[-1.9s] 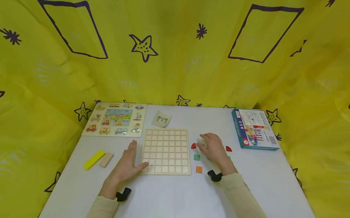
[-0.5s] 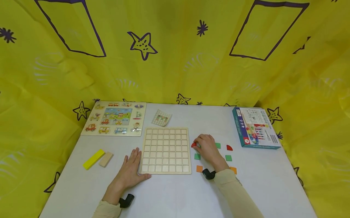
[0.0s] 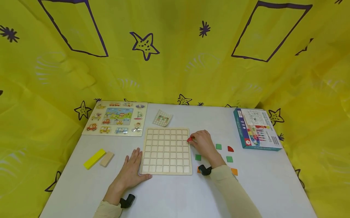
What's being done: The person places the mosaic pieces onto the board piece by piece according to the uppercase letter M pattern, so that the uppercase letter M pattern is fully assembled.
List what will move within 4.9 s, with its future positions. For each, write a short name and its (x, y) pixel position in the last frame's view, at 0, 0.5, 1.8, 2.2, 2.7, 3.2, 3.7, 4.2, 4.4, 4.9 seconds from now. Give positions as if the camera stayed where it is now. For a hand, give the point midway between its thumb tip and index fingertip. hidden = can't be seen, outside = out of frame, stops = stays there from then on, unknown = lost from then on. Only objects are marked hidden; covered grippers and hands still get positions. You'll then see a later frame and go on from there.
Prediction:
red quarter-circle mosaic piece: (190, 140) (175, 139) (156, 142) stops
right hand: (192, 140) (178, 139) (158, 143) (157, 143) (157, 143) (161, 141) (173, 138) (193, 138) (198, 139) (205, 145)

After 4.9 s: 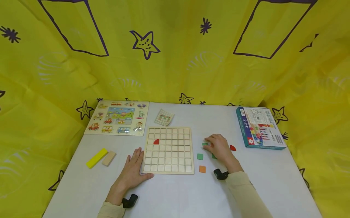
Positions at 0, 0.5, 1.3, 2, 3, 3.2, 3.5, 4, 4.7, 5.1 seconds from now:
green square mosaic piece: (205, 145) (205, 145) (202, 141) (187, 138) (164, 141) stops
right hand: (206, 144) (208, 146) (205, 142) (190, 138) (166, 141) (166, 142) (165, 142) (164, 142) (173, 138) (191, 139)

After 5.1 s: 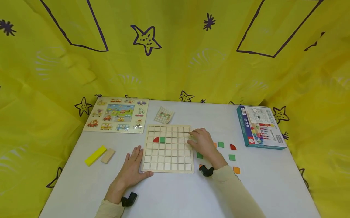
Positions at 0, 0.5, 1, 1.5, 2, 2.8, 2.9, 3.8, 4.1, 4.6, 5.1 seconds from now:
orange square mosaic piece: (214, 145) (214, 145) (214, 145) (213, 144) (205, 140) (184, 138) (181, 139) (170, 139) stops
right hand: (191, 137) (210, 142) (215, 145) (215, 145) (207, 141) (186, 138) (183, 139) (170, 139) (170, 140) (170, 140) (172, 139)

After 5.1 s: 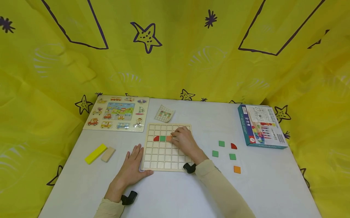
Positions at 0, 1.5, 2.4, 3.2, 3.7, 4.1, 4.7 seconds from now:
green square mosaic piece: (221, 144) (222, 143) (220, 142) (200, 133) (186, 136) (179, 137) (176, 139)
right hand: (173, 138) (223, 143) (222, 142) (201, 134) (187, 137) (180, 138) (176, 140)

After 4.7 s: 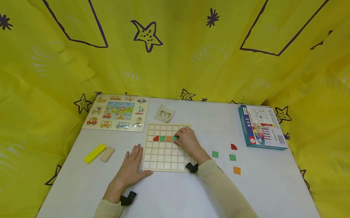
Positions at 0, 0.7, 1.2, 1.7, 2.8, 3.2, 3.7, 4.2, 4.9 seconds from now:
red quarter-circle mosaic piece: (234, 147) (234, 147) (234, 147) hidden (233, 146) (232, 145) (224, 141) (213, 134) (194, 134)
right hand: (176, 140) (180, 137) (204, 136) (225, 141) (235, 147) (234, 146) (225, 141) (213, 135) (195, 136)

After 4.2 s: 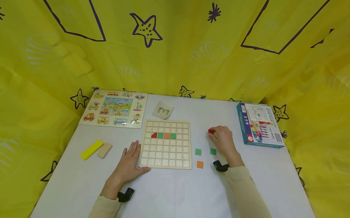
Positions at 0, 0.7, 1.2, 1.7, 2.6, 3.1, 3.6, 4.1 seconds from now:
red quarter-circle mosaic piece: (211, 131) (193, 132) (184, 134) (181, 135) stops
right hand: (212, 133) (193, 134) (184, 136) (180, 137) (179, 137) (181, 137) (191, 140) (198, 147)

